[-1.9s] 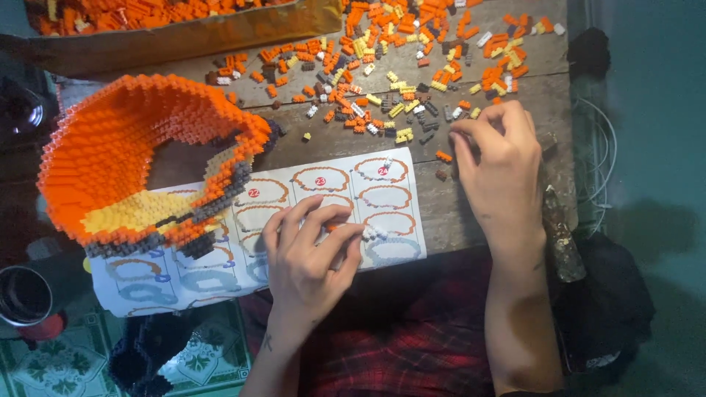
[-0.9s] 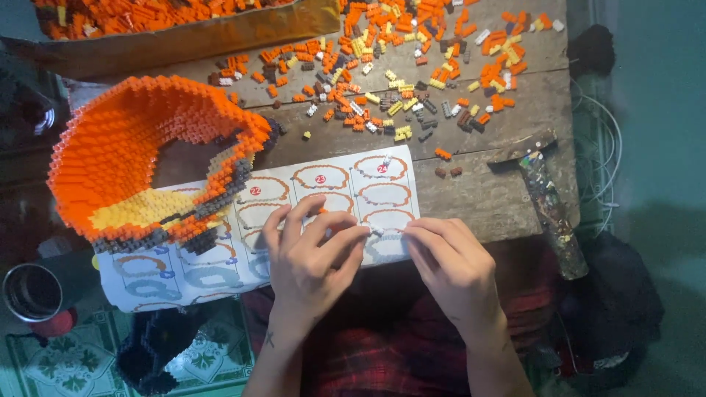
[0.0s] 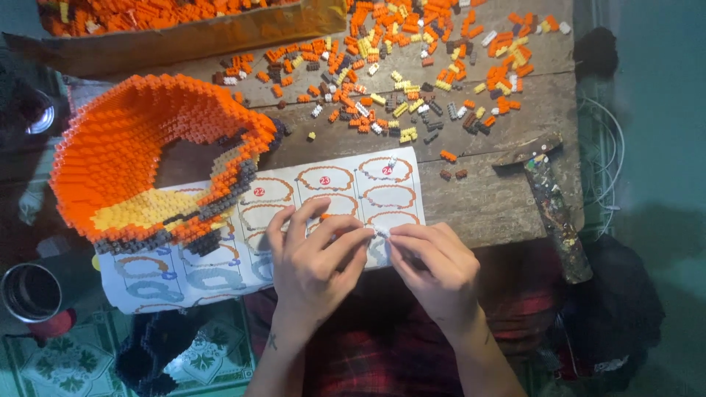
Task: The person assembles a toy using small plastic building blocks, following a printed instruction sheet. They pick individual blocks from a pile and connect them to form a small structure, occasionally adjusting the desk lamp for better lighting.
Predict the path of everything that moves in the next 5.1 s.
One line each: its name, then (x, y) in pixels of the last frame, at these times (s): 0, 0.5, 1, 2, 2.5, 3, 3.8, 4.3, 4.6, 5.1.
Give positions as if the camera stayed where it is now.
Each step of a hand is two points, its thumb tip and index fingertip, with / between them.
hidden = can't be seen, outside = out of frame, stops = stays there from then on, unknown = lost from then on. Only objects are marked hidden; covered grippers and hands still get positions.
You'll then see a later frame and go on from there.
orange and white block strip: (362, 225) (363, 224) (360, 223) (363, 227) (362, 228) (358, 237) (380, 249) (378, 240) (377, 236) (333, 265)
left hand: (364, 242)/(369, 229) (366, 242)/(370, 228) (361, 246)/(369, 228) (363, 244)/(369, 232) (361, 249)/(368, 234) (354, 246)/(352, 214) (337, 235)/(346, 219) (359, 239)/(353, 220) (357, 241)/(353, 223) (316, 259)/(316, 240)
right hand: (392, 246)/(394, 239) (393, 246)/(394, 235) (388, 250)/(387, 247) (428, 274)/(424, 256) (399, 266)/(386, 241) (403, 262)/(403, 249) (425, 262)/(428, 250) (419, 257)/(423, 247) (412, 254)/(417, 245) (470, 127)/(464, 105)

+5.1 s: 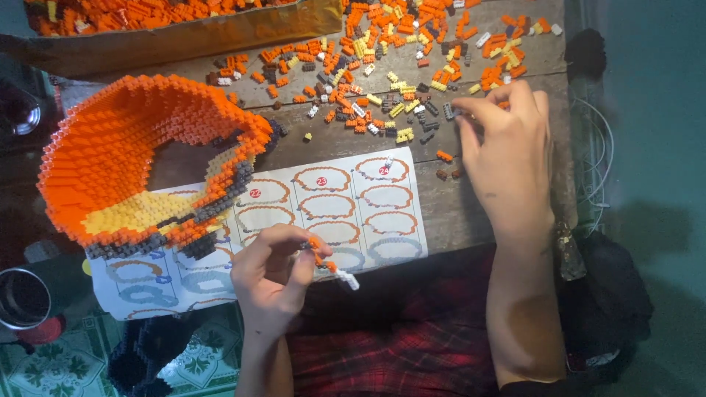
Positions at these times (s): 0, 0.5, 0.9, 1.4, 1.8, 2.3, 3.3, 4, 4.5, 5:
orange and white block strip: (327, 262) (323, 260) (331, 262) (338, 262) (356, 270) (357, 272) (348, 273) (319, 268) (320, 278) (341, 276)
small white block: (456, 111) (448, 114) (443, 116) (408, 243) (385, 256) (384, 257) (372, 256) (302, 249) (307, 251) (335, 261)
small white block: (373, 129) (373, 129) (373, 129) (373, 129) (373, 129) (373, 129) (373, 129) (366, 126) (423, 162) (454, 224)
left hand: (309, 258)/(308, 238) (313, 259)/(308, 244) (325, 264)/(327, 236) (348, 268)/(350, 245) (370, 277)/(372, 254) (374, 275)/(376, 252) (366, 275)/(367, 259) (305, 262)/(307, 250) (310, 261)/(316, 251) (339, 273)/(333, 263)
right hand: (462, 121)/(456, 99) (457, 120)/(457, 107) (448, 119)/(458, 114) (410, 257)/(409, 237) (389, 264)/(389, 251) (390, 262)/(389, 251) (378, 263)/(377, 254) (371, 125)/(372, 118) (421, 168)/(424, 149) (455, 235)/(459, 221)

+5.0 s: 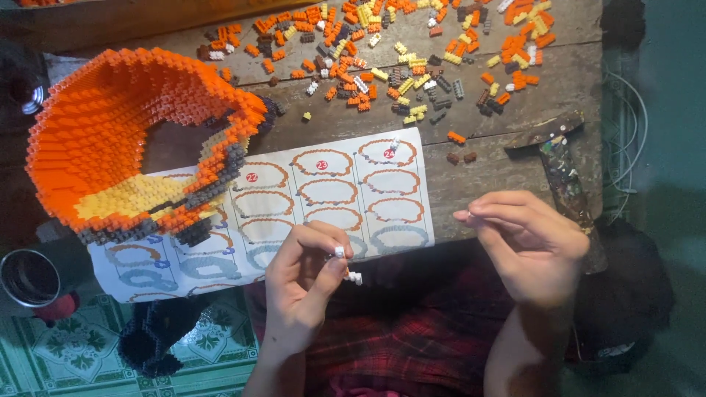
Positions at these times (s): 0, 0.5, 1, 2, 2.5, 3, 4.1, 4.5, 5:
orange and white block strip: (345, 267) (364, 268) (374, 279) (389, 278) (386, 275) (385, 277) (387, 279) (374, 275) (349, 241)
small white block: (339, 251) (340, 248) (364, 258) (389, 262) (385, 261) (382, 260) (384, 263) hidden hidden
small white block: (469, 214) (450, 224) (415, 246) (398, 259) (393, 259) (393, 260) (392, 259) (364, 248) (329, 200)
left hand: (343, 263)/(337, 253) (349, 265)/(337, 244) (367, 276)/(370, 253) (388, 282)/(389, 258) (384, 283)/(386, 258) (383, 282)/(385, 256) (384, 282)/(384, 259) (366, 269)/(365, 248) (336, 222)/(328, 204)
right hand: (469, 225)/(474, 211) (456, 236)/(456, 220) (421, 258)/(420, 242) (406, 270)/(404, 255) (396, 273)/(398, 258) (400, 273)/(400, 257) (394, 272)/(400, 265) (378, 256)/(386, 239) (320, 67)/(319, 55)

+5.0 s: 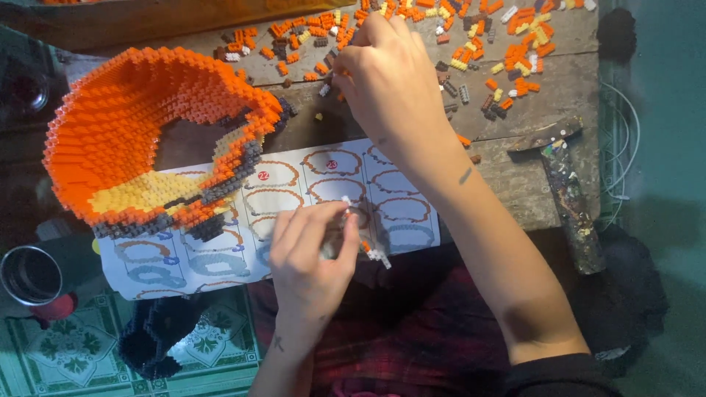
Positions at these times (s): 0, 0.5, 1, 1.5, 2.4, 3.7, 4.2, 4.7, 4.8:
orange and white block strip: (363, 240) (364, 235) (365, 237) (363, 228) (375, 254) (374, 258) (354, 219) (341, 220) (339, 222)
long white block: (377, 90) (377, 90) (377, 90) (377, 90) (377, 90) (377, 90) (373, 92) (401, 200) (399, 220)
left hand: (350, 222)/(344, 204) (350, 210)/(350, 190) (352, 215)/(353, 194) (350, 221)/(345, 189) (369, 238)/(373, 219) (364, 238)/(369, 217) (350, 235)/(364, 214) (356, 239)/(367, 221) (356, 240)/(367, 221)
right hand: (339, 77)/(338, 67) (443, 183)/(435, 160) (437, 227)/(434, 213) (424, 221)/(420, 208) (392, 227)/(394, 217) (392, 209)/(386, 200) (376, 99)/(367, 88) (408, 214)/(402, 201) (409, 233)/(403, 221)

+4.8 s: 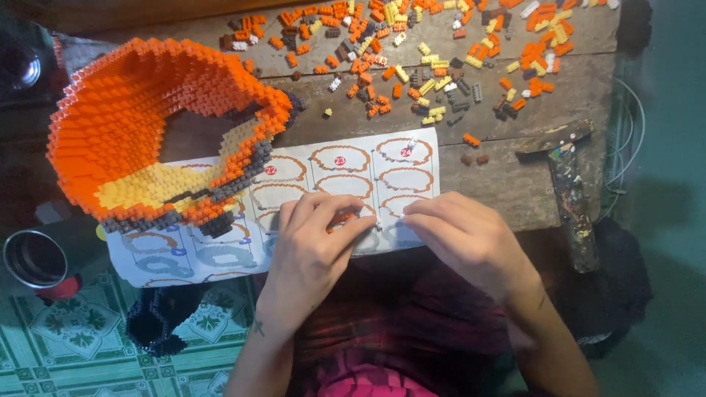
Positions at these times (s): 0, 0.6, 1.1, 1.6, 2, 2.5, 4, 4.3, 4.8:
orange and white block strip: (343, 219) (349, 216) (348, 217) (349, 217) (348, 216) (348, 213) (372, 231) stops
long white block: (404, 216) (394, 221) (384, 229) (384, 225) (384, 224) (384, 217) (363, 188) (360, 193) (354, 191)
left hand: (360, 238)/(373, 218) (364, 237)/(377, 214) (374, 232)/(376, 218) (374, 232)/(376, 218) (375, 230)/(376, 218) (376, 229)/(378, 215) (370, 216)/(356, 221) (370, 217)/(355, 225) (374, 217)/(355, 228)
right hand: (415, 231)/(410, 219) (408, 233)/(403, 223) (397, 237)/(393, 233) (397, 236)/(394, 234) (398, 237)/(393, 235) (394, 247)/(386, 233) (422, 294)/(417, 283) (432, 243)/(447, 243) (441, 241)/(456, 242)

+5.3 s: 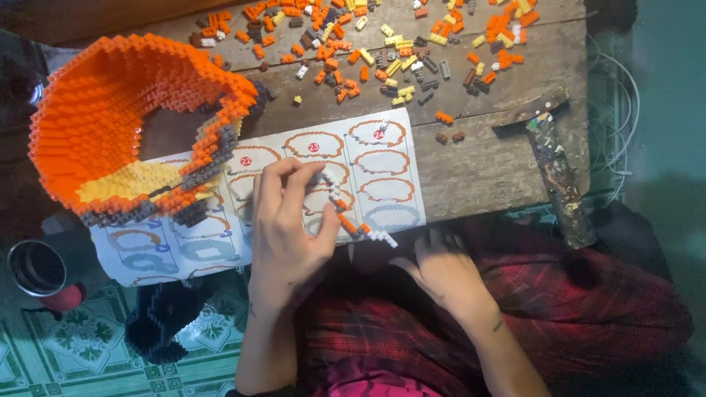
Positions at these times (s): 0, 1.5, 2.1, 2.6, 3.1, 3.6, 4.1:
small orange block: (443, 118) (436, 112) (363, 170) (357, 170) stops
left hand: (331, 197)/(327, 168) (339, 202)/(317, 173) (357, 195)/(348, 168) (359, 197)/(351, 172) (359, 199)/(353, 178) stops
right hand: (397, 259)/(419, 244) (442, 133)/(429, 102) (368, 182)/(366, 163) (364, 183)/(364, 166) (362, 185)/(361, 166) (358, 185)/(355, 167) (357, 185)/(353, 167)

